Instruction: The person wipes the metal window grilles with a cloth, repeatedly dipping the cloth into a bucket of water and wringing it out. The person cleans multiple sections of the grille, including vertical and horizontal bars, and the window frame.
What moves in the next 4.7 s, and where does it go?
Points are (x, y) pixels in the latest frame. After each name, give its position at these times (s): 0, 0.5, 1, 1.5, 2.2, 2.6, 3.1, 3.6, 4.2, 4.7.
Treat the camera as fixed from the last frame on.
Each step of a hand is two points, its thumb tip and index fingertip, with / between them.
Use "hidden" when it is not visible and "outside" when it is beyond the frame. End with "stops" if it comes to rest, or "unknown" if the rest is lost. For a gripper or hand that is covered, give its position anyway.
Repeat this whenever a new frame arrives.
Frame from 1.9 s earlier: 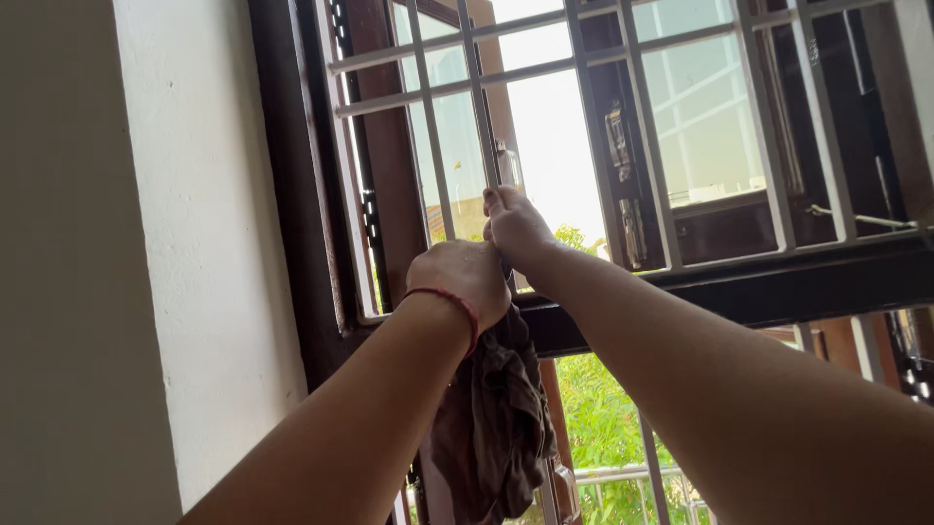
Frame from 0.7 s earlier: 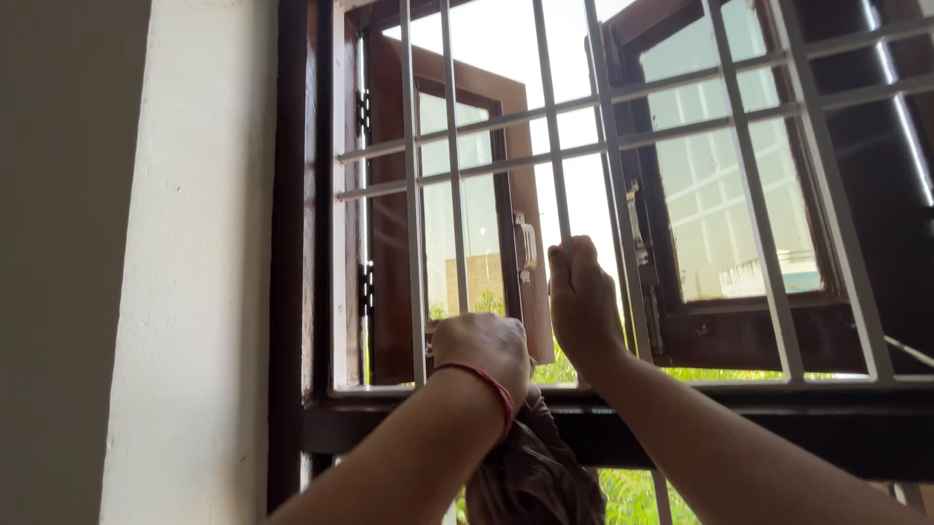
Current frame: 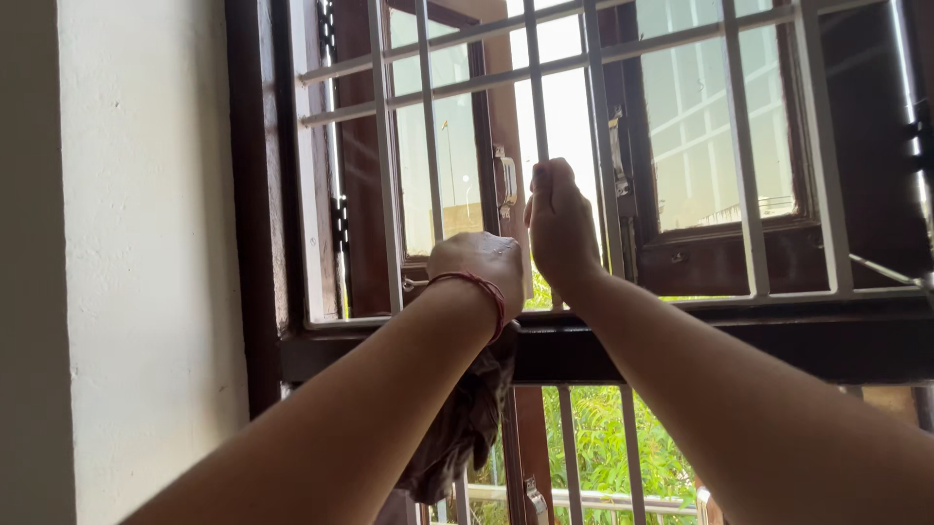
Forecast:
brown cleaning cloth: (467, 408) (532, 328) (626, 324) (581, 365) (684, 297) (691, 338) (696, 347) (696, 291) (929, 235) outside
metal window stay hook: (884, 271) (884, 271) (884, 271) (884, 271) (884, 271) (884, 271) hidden hidden outside outside
left hand: (515, 296)/(493, 289) (539, 258)/(518, 269) (587, 245)/(582, 257) (571, 273)/(567, 288) (667, 223)/(656, 217) (706, 258)/(705, 262) (708, 266)/(681, 269) (667, 237)/(659, 244) (870, 162)/(862, 164) outside
right hand: (540, 164)/(535, 188) (585, 157)/(581, 141) (650, 157)/(656, 101) (724, 177)/(741, 84) (748, 147)/(703, 167) (714, 144)/(695, 192) (717, 151)/(704, 198) (852, 164)/(838, 159) outside outside

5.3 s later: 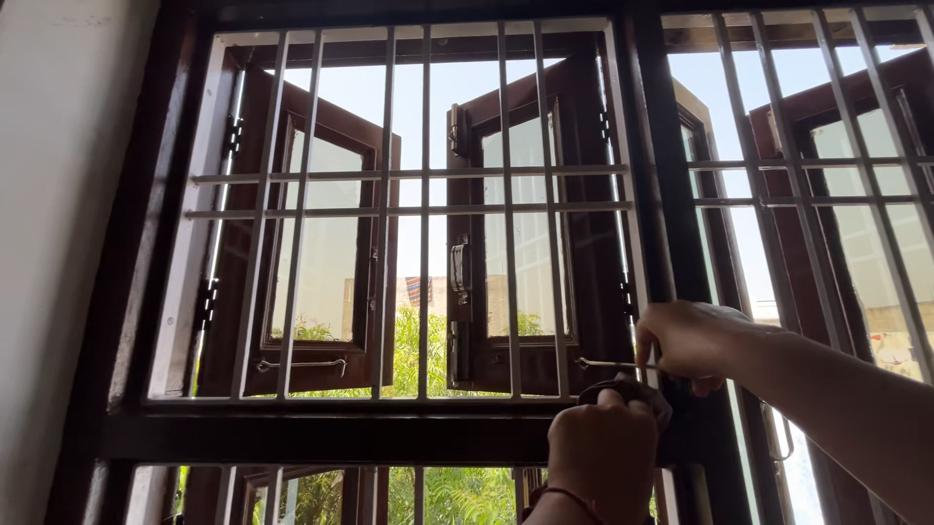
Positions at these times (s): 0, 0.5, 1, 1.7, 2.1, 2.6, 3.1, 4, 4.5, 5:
brown cleaning cloth: (630, 401) (326, 520) outside (439, 354) (575, 406) (578, 427) (432, 464) (180, 495) (568, 451) (598, 473)
metal window stay hook: (616, 365) (595, 383) stops
left hand: (642, 437)/(618, 435) (330, 435)/(344, 428) (128, 454)/(177, 439) (425, 405)/(451, 391) (544, 400)/(565, 362) (568, 434)/(561, 411) (414, 471)/(413, 462) (150, 500)/(163, 484) (564, 488)/(567, 443) (557, 487)/(574, 467)
right hand: (659, 363)/(652, 363) (358, 441)/(353, 422) (199, 463)/(207, 424) (451, 255)/(468, 241) (642, 439)/(600, 386) (595, 468)/(594, 383) (434, 482)/(446, 420) (220, 508)/(196, 435) (574, 488)/(555, 422) (626, 500)/(590, 415)

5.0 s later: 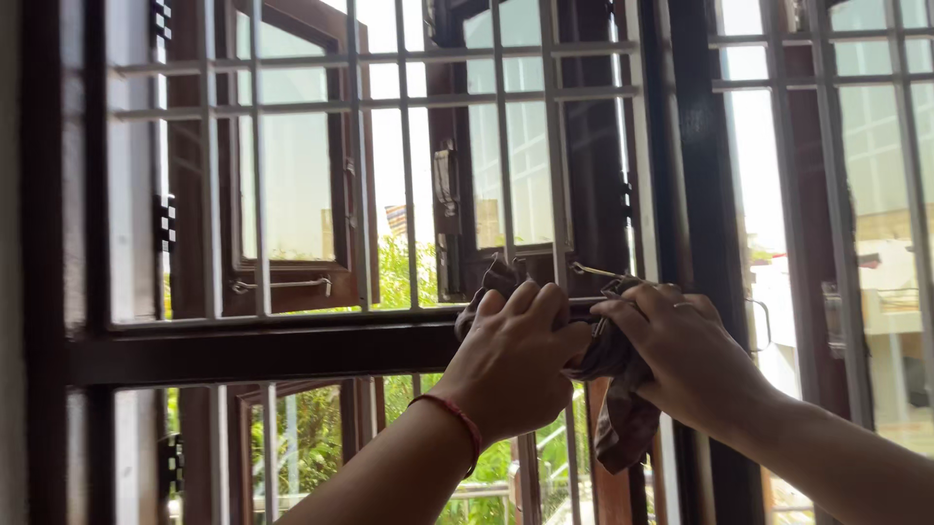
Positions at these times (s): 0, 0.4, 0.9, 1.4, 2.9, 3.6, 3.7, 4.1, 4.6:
brown cleaning cloth: (601, 357) (286, 333) outside (16, 161) outside outside outside outside (49, 302)
left hand: (560, 372)/(579, 353) (245, 299)/(255, 284) outside outside outside outside outside outside outside
right hand: (626, 381)/(594, 303) (310, 327)/(313, 254) outside (16, 130)/outside outside outside (4, 287)/outside (10, 318)/(4, 261) (109, 329)/(128, 294)

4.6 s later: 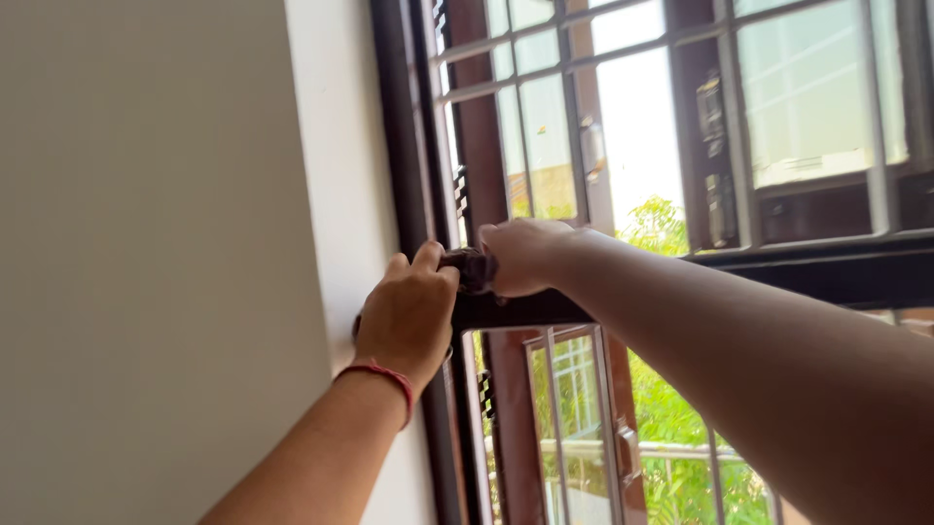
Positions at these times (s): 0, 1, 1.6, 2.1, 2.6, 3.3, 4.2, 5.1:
brown cleaning cloth: (464, 270) outside (900, 381) outside (899, 373) outside outside outside
left hand: (432, 303)/(443, 291) (888, 251)/(911, 268) (878, 396)/(895, 382) outside (902, 404)/(910, 394) outside outside outside
right hand: (494, 289)/(495, 265) outside (903, 424)/(922, 369) outside (915, 411)/(923, 367) outside/(879, 508) outside outside

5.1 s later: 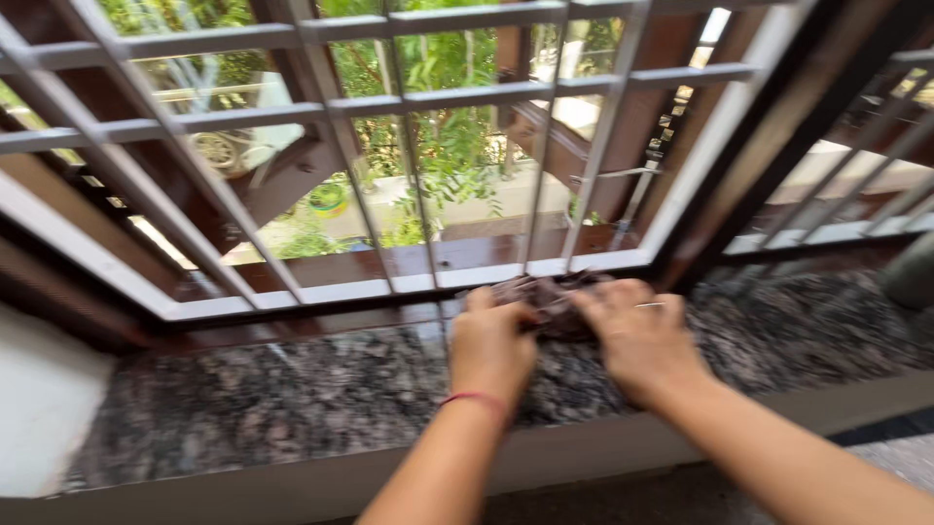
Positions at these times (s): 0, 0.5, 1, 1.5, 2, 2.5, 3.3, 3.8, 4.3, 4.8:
brown cleaning cloth: (547, 302) (667, 361) (222, 431) (131, 440) (553, 465) outside outside outside outside outside
left hand: (527, 331)/(535, 319) (634, 371)/(634, 357) (173, 468)/(196, 435) (58, 462)/(78, 442) (493, 477)/(503, 465) outside outside outside outside outside
right hand: (612, 331)/(579, 294) (687, 384)/(699, 349) (218, 487)/(240, 423) (127, 491)/(135, 414) (614, 513)/(602, 446) outside outside outside outside outside

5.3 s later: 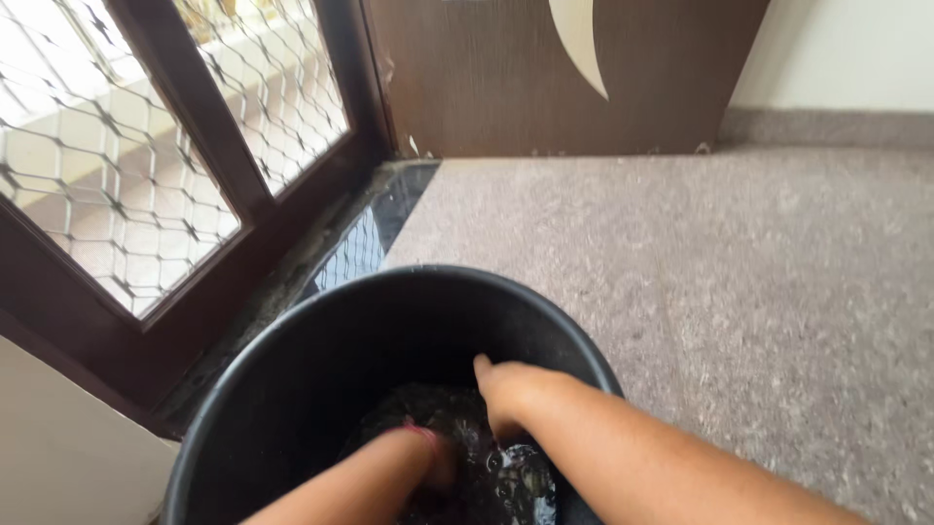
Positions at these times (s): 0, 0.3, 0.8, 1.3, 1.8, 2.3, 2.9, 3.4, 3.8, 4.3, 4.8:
brown cleaning cloth: (470, 459) (466, 354) (493, 422) (472, 363) (456, 330) (452, 283) (442, 263) (478, 240) (477, 261) (476, 336) (466, 367)
left hand: (447, 463)/(456, 451) (454, 282)/(466, 288) (445, 285)/(455, 314) (448, 342)/(484, 345) (399, 315)/(424, 318) (419, 269)/(470, 262) (419, 212)/(436, 223) (442, 195)/(429, 199) (461, 229)/(444, 231) (462, 293)/(443, 296) (432, 312)/(432, 331)
right hand: (506, 443)/(483, 349) (485, 451)/(456, 390) (545, 399)/(534, 389) (486, 334)/(467, 340) (447, 275)/(439, 313) (416, 235)/(418, 233) (442, 173)/(436, 216) (463, 201)/(420, 210) (448, 223)/(404, 250) (449, 278)/(409, 305) (495, 308)/(461, 325)

